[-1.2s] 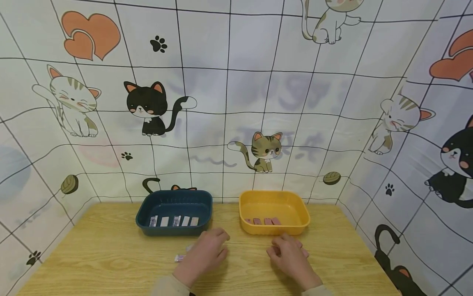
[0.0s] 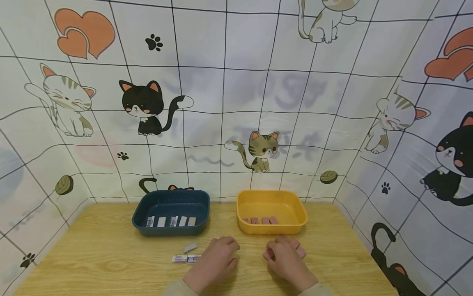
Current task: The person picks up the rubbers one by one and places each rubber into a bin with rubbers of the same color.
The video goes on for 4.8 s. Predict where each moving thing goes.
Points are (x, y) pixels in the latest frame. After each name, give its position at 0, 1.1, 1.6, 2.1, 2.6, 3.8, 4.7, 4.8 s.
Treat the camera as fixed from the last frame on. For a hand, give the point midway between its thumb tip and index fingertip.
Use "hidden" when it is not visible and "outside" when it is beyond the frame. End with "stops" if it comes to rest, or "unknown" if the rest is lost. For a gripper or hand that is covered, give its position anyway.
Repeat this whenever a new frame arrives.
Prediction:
white rubber with printed sleeve: (194, 258) (194, 258) (194, 258) (194, 258) (194, 258) (194, 258) (204, 260) (204, 260)
left hand: (241, 255) (245, 256) (249, 257) (257, 260) (258, 262) (242, 258) (208, 265) (208, 266)
right hand: (270, 257) (289, 224) (288, 215) (288, 217) (287, 221) (272, 221) (250, 241) (249, 244)

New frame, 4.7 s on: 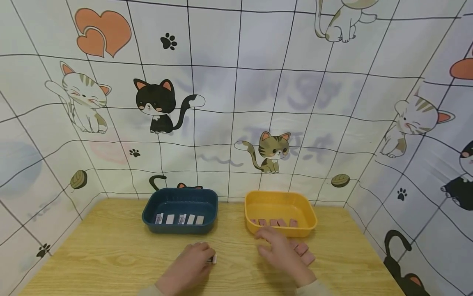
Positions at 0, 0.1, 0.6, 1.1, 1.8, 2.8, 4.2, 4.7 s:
white rubber with printed sleeve: (212, 259) (212, 259) (211, 262) (209, 270) (209, 259) (205, 215) (208, 215) (208, 218)
left hand: (216, 265) (216, 265) (212, 267) (214, 273) (216, 260) (210, 214) (213, 209) (209, 205)
right hand: (258, 243) (257, 245) (252, 252) (248, 258) (245, 257) (243, 255) stops

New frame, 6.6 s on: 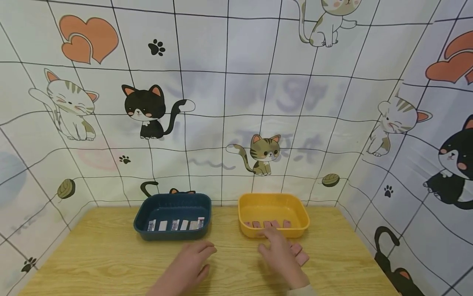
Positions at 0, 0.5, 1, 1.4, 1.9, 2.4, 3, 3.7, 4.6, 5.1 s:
pink rubber: (285, 246) (285, 247) (285, 247) (284, 247) (284, 248) (286, 244) (296, 220) (292, 221) hidden hidden
left hand: (217, 260) (234, 262) (252, 267) (256, 272) (262, 268) (268, 260) (271, 258) (270, 259) (254, 257) (237, 252)
right hand: (261, 241) (279, 242) (286, 248) (285, 250) (286, 253) (290, 249) (300, 226) (296, 222) (289, 214) (278, 217)

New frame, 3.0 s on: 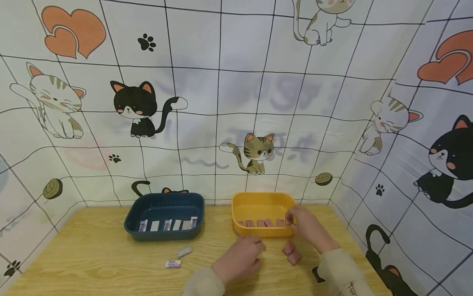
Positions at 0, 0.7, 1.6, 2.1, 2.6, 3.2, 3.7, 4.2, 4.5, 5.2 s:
left hand: (264, 257) (263, 258) (247, 257) (230, 252) (216, 251) (200, 249) (189, 254) (187, 258) (186, 258) (182, 254)
right hand: (294, 225) (289, 221) (283, 213) (272, 216) (264, 225) (250, 231) (237, 245) (221, 260) (215, 266) (202, 269)

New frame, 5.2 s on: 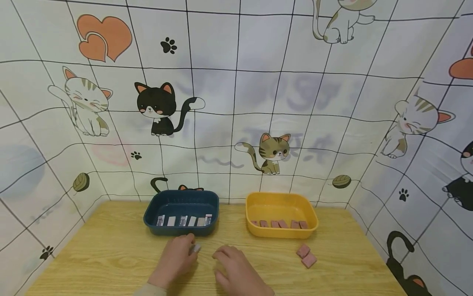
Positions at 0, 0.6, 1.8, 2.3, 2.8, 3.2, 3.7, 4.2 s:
plain white rubber: (195, 248) (182, 231) (173, 209) (170, 209) (169, 210) stops
left hand: (197, 250) (182, 237) (175, 210) (173, 209) (176, 210) (182, 215) (187, 224) (197, 229)
right hand: (216, 265) (218, 258) (216, 251) (218, 253) (222, 252) (227, 249) (237, 246) (249, 244)

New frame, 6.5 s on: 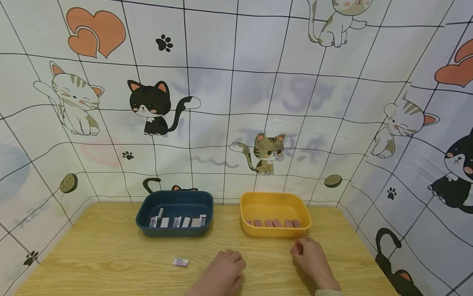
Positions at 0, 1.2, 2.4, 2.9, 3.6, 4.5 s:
pink rubber: (297, 248) (276, 225) (251, 217) stops
left hand: (246, 276) (254, 261) (248, 254) (242, 254) (225, 251) (204, 251)
right hand: (297, 252) (276, 227) (254, 217) (259, 212) (261, 218) (253, 232)

